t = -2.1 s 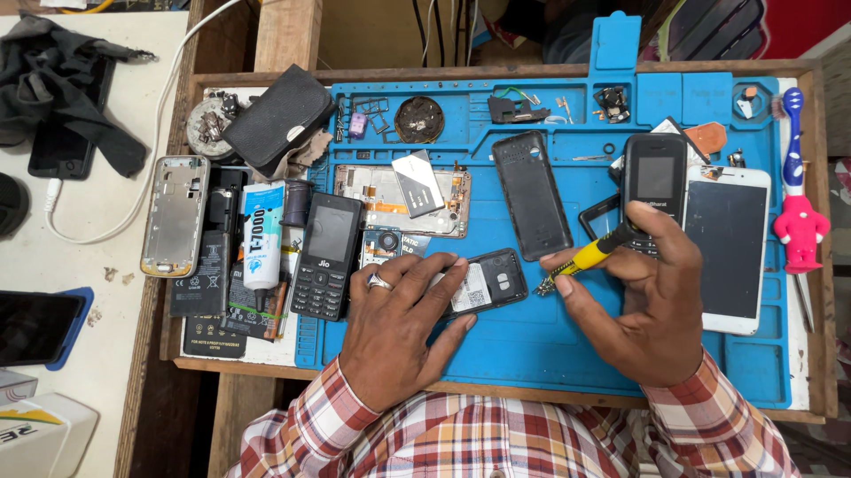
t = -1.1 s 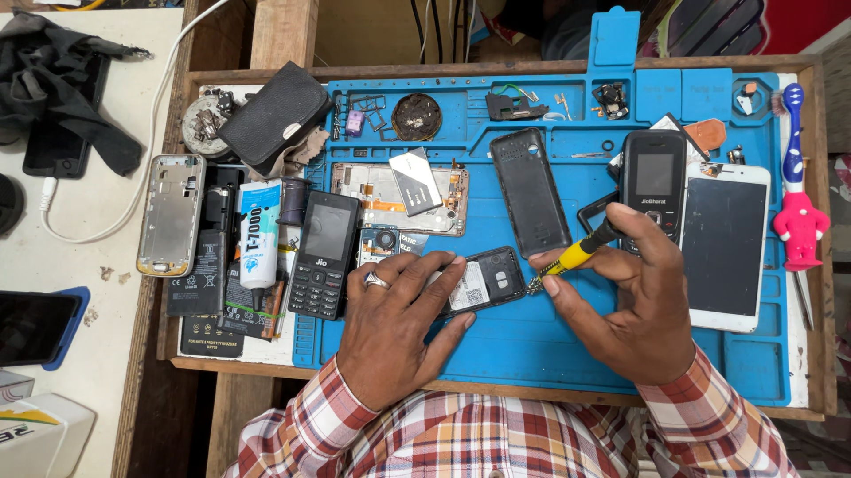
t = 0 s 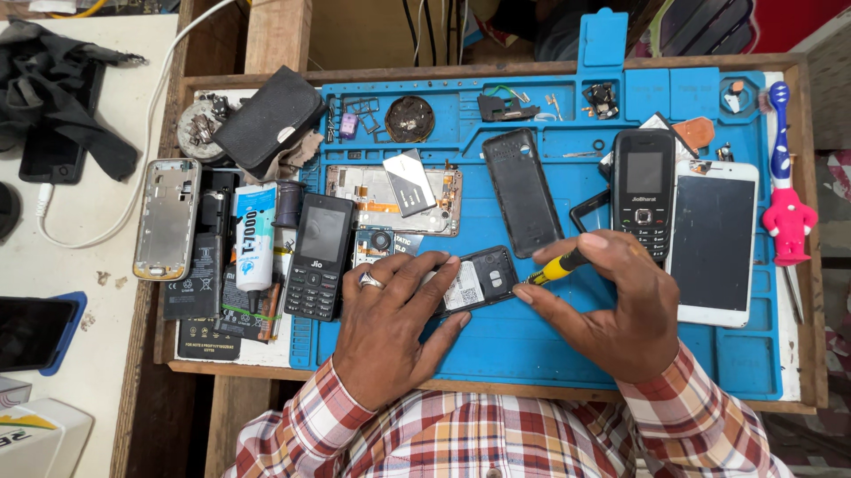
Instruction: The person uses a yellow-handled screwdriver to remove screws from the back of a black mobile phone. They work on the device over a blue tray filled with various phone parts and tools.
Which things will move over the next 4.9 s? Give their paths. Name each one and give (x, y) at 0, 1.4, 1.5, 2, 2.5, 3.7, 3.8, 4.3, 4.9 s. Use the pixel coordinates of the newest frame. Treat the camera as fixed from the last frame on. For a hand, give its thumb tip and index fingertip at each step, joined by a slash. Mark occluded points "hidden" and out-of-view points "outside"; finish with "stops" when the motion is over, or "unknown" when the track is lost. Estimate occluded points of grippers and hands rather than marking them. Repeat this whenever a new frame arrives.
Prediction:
right hand: (524, 286)/(579, 236) (538, 278)/(603, 210) (539, 283)/(589, 219) (546, 277)/(615, 216) (541, 276)/(608, 212) (551, 277)/(614, 219) (552, 277)/(615, 218) (552, 279)/(611, 223) (540, 282)/(597, 227)

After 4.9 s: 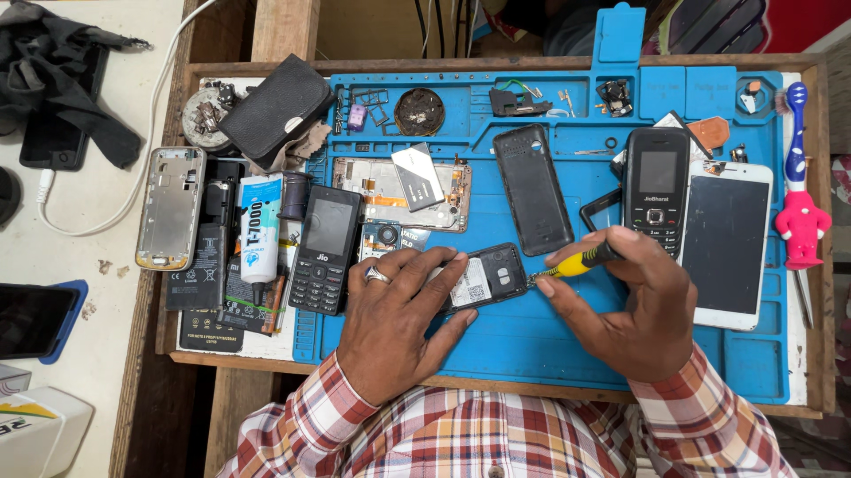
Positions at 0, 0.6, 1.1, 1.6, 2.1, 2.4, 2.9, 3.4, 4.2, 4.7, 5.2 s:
yellow and black screwdriver: (574, 264) (569, 269) (573, 264) (578, 263) (578, 263) (574, 267) (589, 261) (594, 258) (555, 275) (537, 290) (612, 248)
left hand: (471, 316)/(461, 260) (470, 317)/(462, 260) (470, 317)/(461, 260) (469, 317)/(461, 260) (471, 317)/(461, 260) (470, 317)/(462, 261) (469, 318)/(462, 261) (470, 318)/(461, 261) (472, 346)/(464, 334) (469, 348)/(458, 337) (469, 343)/(451, 339)
right hand: (549, 279)/(612, 226) (545, 285)/(603, 231) (546, 281)/(610, 225) (553, 286)/(612, 221) (547, 286)/(610, 219) (550, 289)/(604, 224) (561, 277)/(628, 216) (561, 278)/(637, 209) (530, 300)/(590, 230) (515, 314)/(567, 244) (584, 265)/(680, 203)

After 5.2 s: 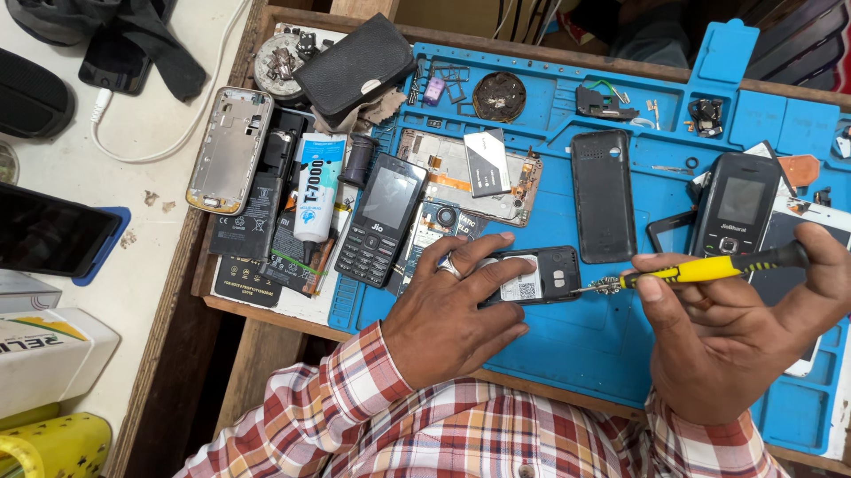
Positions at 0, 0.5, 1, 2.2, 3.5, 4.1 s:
yellow and black screwdriver: (694, 271) (729, 260) (696, 268) (655, 257) (658, 268) (658, 269)
black phone with open back and white label: (519, 278) (521, 277) (531, 294) (532, 293) (515, 292) (519, 290)
left hand: (519, 339)/(501, 331) (519, 314)/(527, 262) (518, 328)/(540, 279) (533, 324)/(539, 268) (490, 277)/(470, 191) (520, 325)/(514, 259)
right hand: (657, 282)/(784, 237) (683, 277)/(829, 239) (654, 277)/(776, 238) (623, 268)/(705, 219) (616, 272)/(717, 238) (611, 277)/(717, 234)

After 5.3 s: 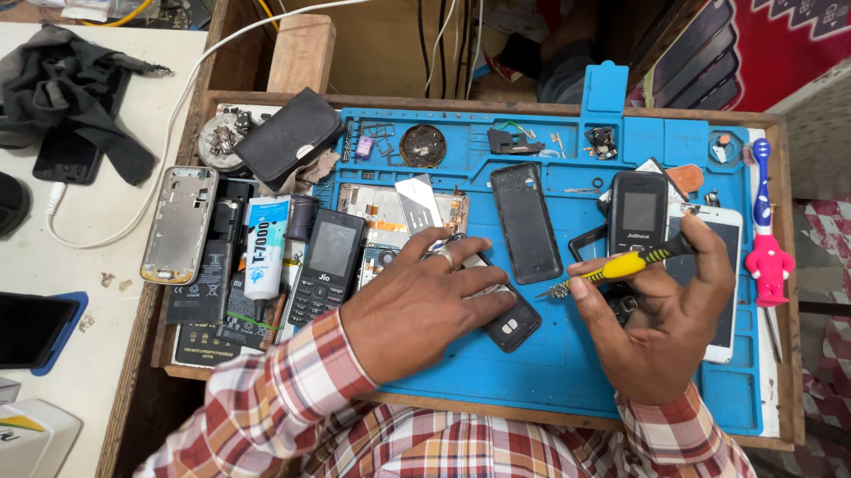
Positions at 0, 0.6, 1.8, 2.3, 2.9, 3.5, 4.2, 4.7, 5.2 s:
yellow and black screwdriver: (620, 267) (599, 274) (590, 275) (565, 285) (560, 291) (531, 322) (539, 306) (546, 307) (546, 309)
black phone with open back and white label: (488, 300) (449, 299) (465, 311) stops
left hand: (461, 327)/(504, 295) (486, 362)/(470, 281) (508, 376)/(468, 283) (503, 372)/(466, 288) stops
right hand: (580, 282)/(681, 216) (566, 293)/(654, 221) (558, 295)/(639, 224) (540, 310)/(594, 234) (539, 313)/(589, 244) (511, 329)/(541, 293) (521, 328)/(553, 269) (513, 328)/(569, 271) (531, 334)/(569, 270)

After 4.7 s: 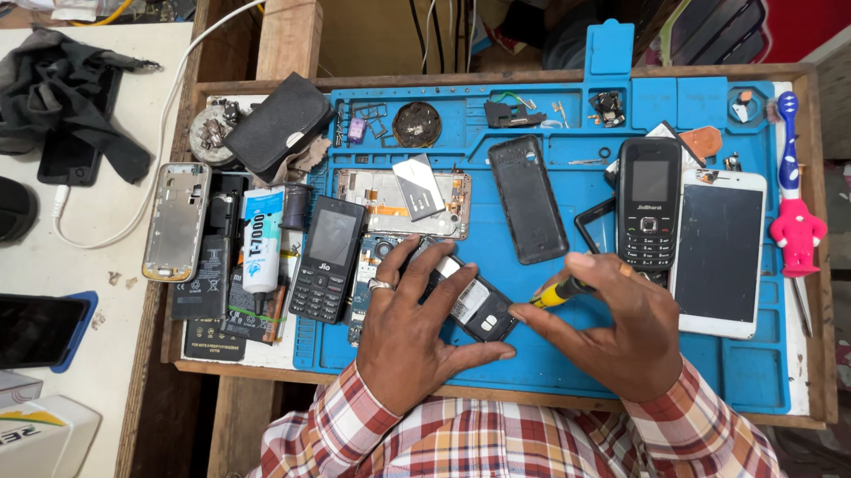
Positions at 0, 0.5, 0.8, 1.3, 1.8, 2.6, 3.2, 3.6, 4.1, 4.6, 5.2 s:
yellow and black screwdriver: (552, 292) (552, 294) (551, 291) (561, 287) (552, 295) (549, 301) (582, 271) (566, 277) (560, 279) (556, 281) (543, 292)
right hand: (519, 314)/(574, 253) (538, 320)/(574, 253) (537, 316)/(581, 254) (545, 314)/(589, 248) (533, 320)/(571, 263) (526, 331)/(564, 274) (560, 300)/(616, 224) (548, 308)/(594, 233) (543, 308)/(581, 236) (542, 308)/(581, 238) (532, 322)/(555, 268)

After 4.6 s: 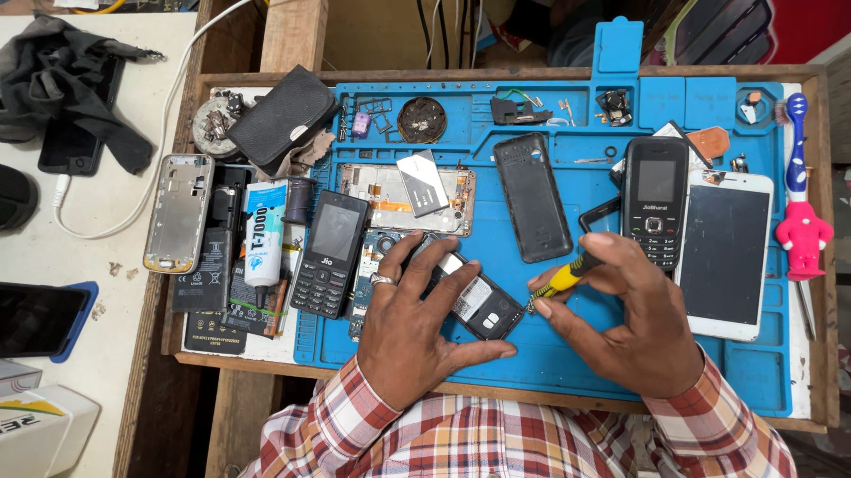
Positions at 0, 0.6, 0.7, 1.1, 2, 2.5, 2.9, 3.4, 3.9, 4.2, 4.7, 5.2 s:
yellow and black screwdriver: (562, 279) (549, 289) (552, 288) (545, 290) (562, 279) (561, 283) (561, 287) (564, 281) stops
right hand: (547, 306)/(589, 236) (537, 320)/(562, 266) (537, 317)/(566, 259) (529, 320)/(555, 266) (537, 309)/(585, 239) (537, 310)/(584, 243) (537, 313)/(582, 249) (549, 308)/(590, 238) (552, 302)/(598, 224) (552, 305)/(594, 229) (556, 303)/(601, 234) (555, 306)/(598, 237)

